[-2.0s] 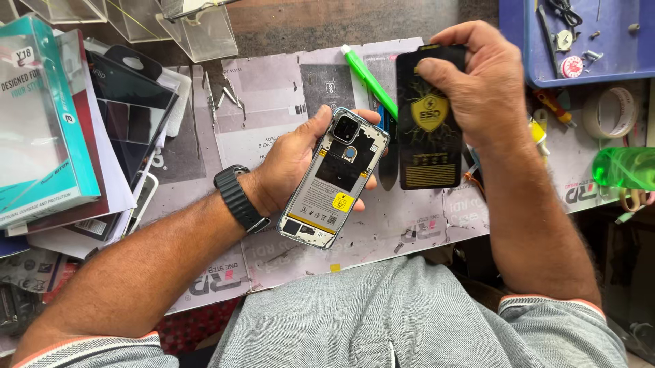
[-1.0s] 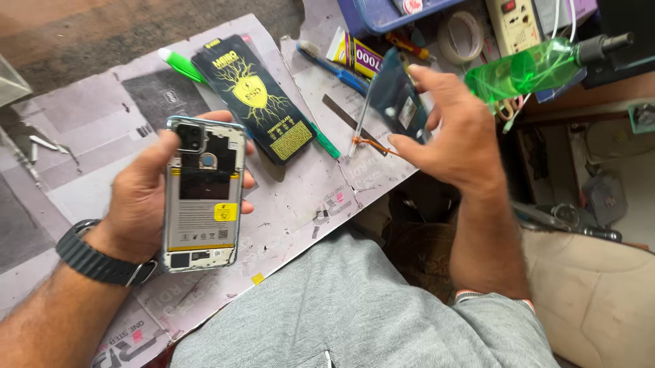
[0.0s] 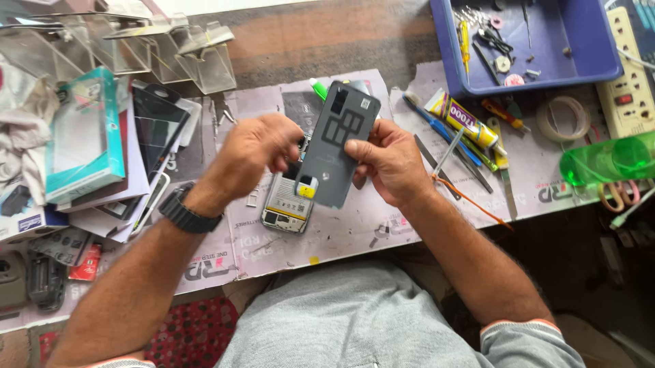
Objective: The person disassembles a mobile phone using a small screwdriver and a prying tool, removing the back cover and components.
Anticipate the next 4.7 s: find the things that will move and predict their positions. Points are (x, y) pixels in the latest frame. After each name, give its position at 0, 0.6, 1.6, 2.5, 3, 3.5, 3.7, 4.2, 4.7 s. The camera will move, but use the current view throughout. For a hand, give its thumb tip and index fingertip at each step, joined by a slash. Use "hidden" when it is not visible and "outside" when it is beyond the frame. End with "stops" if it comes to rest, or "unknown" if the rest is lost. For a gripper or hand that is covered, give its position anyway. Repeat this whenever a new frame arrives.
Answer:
opened smartphone with exposed battery: (291, 190) (291, 190) (291, 190) (290, 152) (282, 124) (274, 98) stops
black and yellow screen protector: (357, 87) (357, 87) (357, 87) (357, 87) (357, 87) (357, 87) (338, 108) (421, 113) (414, 109)
grey phone back cover: (338, 143) (305, 168) (252, 118) (217, 140) (298, 152) (309, 159) (309, 179) (307, 146) (303, 143)
green-handled knife: (319, 90) (319, 90) (319, 90) (319, 90) (319, 90) (319, 90) (319, 90) (319, 90) (346, 114)
left hand: (292, 131)/(302, 139) (294, 157)/(308, 155) (268, 138)/(274, 123) (205, 160)/(210, 136) (284, 182)/(301, 164) (293, 177)/(305, 152) (293, 179)/(304, 156) (289, 159)/(301, 129) (291, 148)/(295, 135)
right hand: (351, 145)/(352, 136) (344, 127)/(340, 109) (340, 133)/(340, 123) (317, 150)/(300, 145) unknown

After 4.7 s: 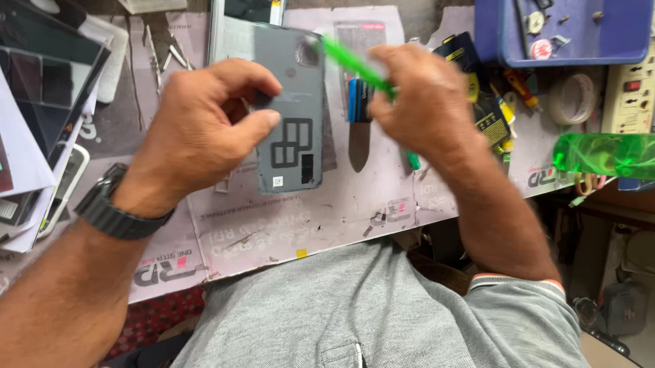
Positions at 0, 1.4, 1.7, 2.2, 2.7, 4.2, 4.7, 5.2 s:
grey phone back cover: (290, 107) (308, 120) (308, 120) (308, 120) (308, 120) (308, 120) (299, 106) (302, 110)
green-handled knife: (360, 67) (406, 84) stops
metal prying blade with blue-black grip: (359, 121) (390, 99) (386, 98) (393, 103) (387, 104) (376, 108) stops
small green screwdriver: (412, 159) (412, 159) (412, 159) (412, 159) (412, 159) (428, 137) (332, 155) (315, 157)
left hand: (272, 115)/(277, 94) (283, 87)/(225, 41) (276, 94)/(215, 48) (263, 103)/(197, 53) (234, 141)/(195, 115) (293, 136)/(277, 117) (291, 142)/(293, 96) (303, 149)/(296, 81)
right hand: (382, 94)/(379, 54) (386, 107)/(398, 79) (382, 115)/(390, 78) (385, 119)/(406, 101) (376, 120)/(392, 84) (426, 144)/(428, 114) (361, 171)/(339, 145) (352, 176)/(329, 158)

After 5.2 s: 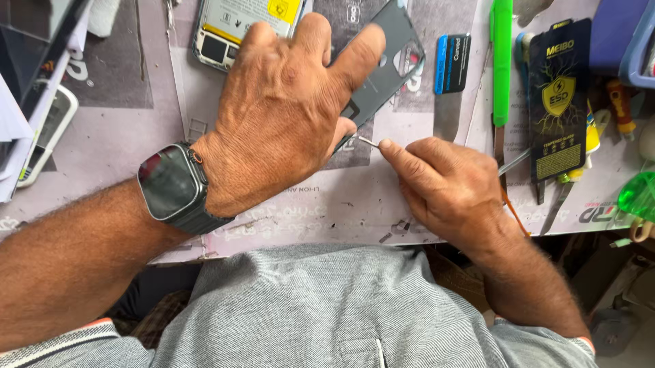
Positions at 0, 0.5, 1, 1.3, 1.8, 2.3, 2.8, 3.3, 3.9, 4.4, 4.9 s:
grey phone back cover: (377, 80) (373, 64) (375, 67) (378, 65) (376, 67) stops
small green screwdriver: (372, 144) (374, 135) (387, 128) (375, 136) (372, 139) (377, 132) (375, 134) (363, 151) (360, 154) (357, 159) (355, 158)
left hand: (354, 124)/(376, 33) (354, 132)/(365, 87) (357, 124)/(356, 102) stops
right hand: (401, 169)/(383, 144) (400, 164)/(386, 136) (399, 148)/(395, 125) (396, 164)/(386, 138) (387, 164)/(380, 141) (396, 160)/(388, 134) (391, 156)/(386, 135) (382, 176)/(371, 151) (383, 179)/(369, 153) (377, 182)/(365, 154) (377, 183)/(366, 158)

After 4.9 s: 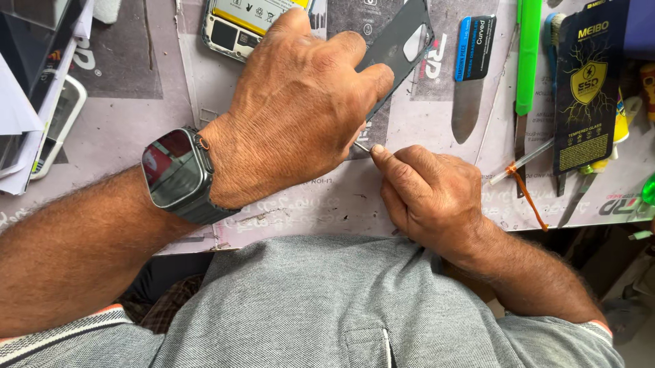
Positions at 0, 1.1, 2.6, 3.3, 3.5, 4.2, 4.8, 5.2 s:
small green screwdriver: (364, 148) (365, 146) (361, 153) (353, 160) (354, 159) (366, 145) (363, 151) (362, 151)
left hand: (358, 115)/(361, 93) (357, 111)/(357, 92) (356, 112)/(356, 96) (358, 125)/(361, 92) (358, 123)/(363, 91) (361, 122)/(368, 86) stops
right hand: (387, 175)/(375, 148) (385, 170)/(375, 146) (378, 174)/(372, 149) (378, 179)/(368, 154) (373, 183)/(365, 158) (385, 171)/(378, 147) (381, 174)/(375, 149) (382, 169)/(374, 151)

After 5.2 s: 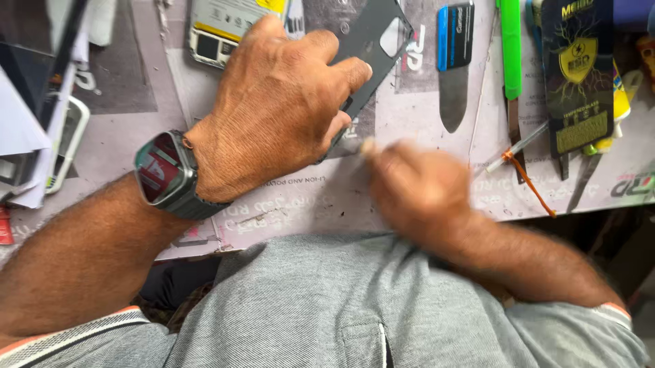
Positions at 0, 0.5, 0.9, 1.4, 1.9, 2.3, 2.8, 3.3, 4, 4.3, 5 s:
small green screwdriver: (355, 147) (353, 148) (380, 110) (369, 119) (383, 106) (385, 103) (387, 98) (379, 106) (376, 111) (384, 105) (378, 116)
left hand: (347, 120)/(355, 80) (346, 123)/(356, 79) (350, 119)/(367, 69) (353, 119)/(360, 75) (346, 102)/(358, 73) (345, 124)/(366, 65) stops
right hand: (378, 163)/(366, 146) (376, 167)/(361, 144) (399, 140)/(393, 113) (391, 149)/(382, 120) (403, 134)/(396, 104) (405, 129)/(397, 102) (407, 127)/(400, 99) (400, 135)/(390, 107) (396, 140)/(388, 113) (402, 133)/(396, 105) (398, 137)/(391, 117)

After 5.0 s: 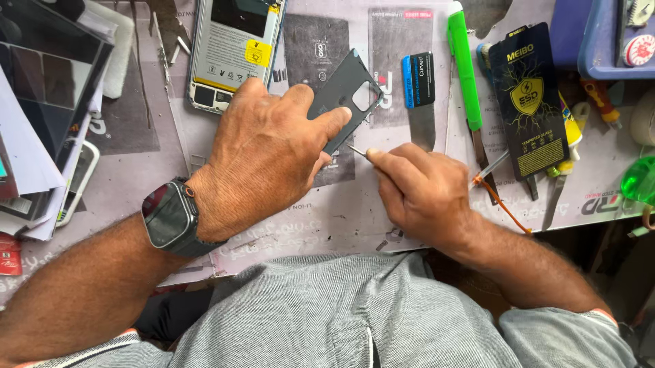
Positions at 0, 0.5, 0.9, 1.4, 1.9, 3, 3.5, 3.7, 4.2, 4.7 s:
small green screwdriver: (360, 152) (358, 141) (356, 138) (358, 140) (356, 139) (362, 134) (364, 134) (361, 139) (352, 146) (352, 144)
left hand: (331, 161)/(343, 110) (312, 139)/(324, 118) (313, 139)/(332, 109) (314, 141)/(334, 108) (312, 139)/(331, 109) (310, 139)/(335, 108) (310, 141)/(336, 108) (310, 142)/(335, 109) (311, 140)/(338, 107) (311, 140)/(340, 106)
right hand: (379, 169)/(372, 153) (378, 162)/(370, 144) (375, 161)/(366, 139) (373, 158)/(366, 140) (375, 159)/(367, 140) (381, 153)/(374, 135) (379, 154)/(372, 137) (380, 159)/(372, 139) (368, 166)/(362, 148) (365, 161)/(363, 144)

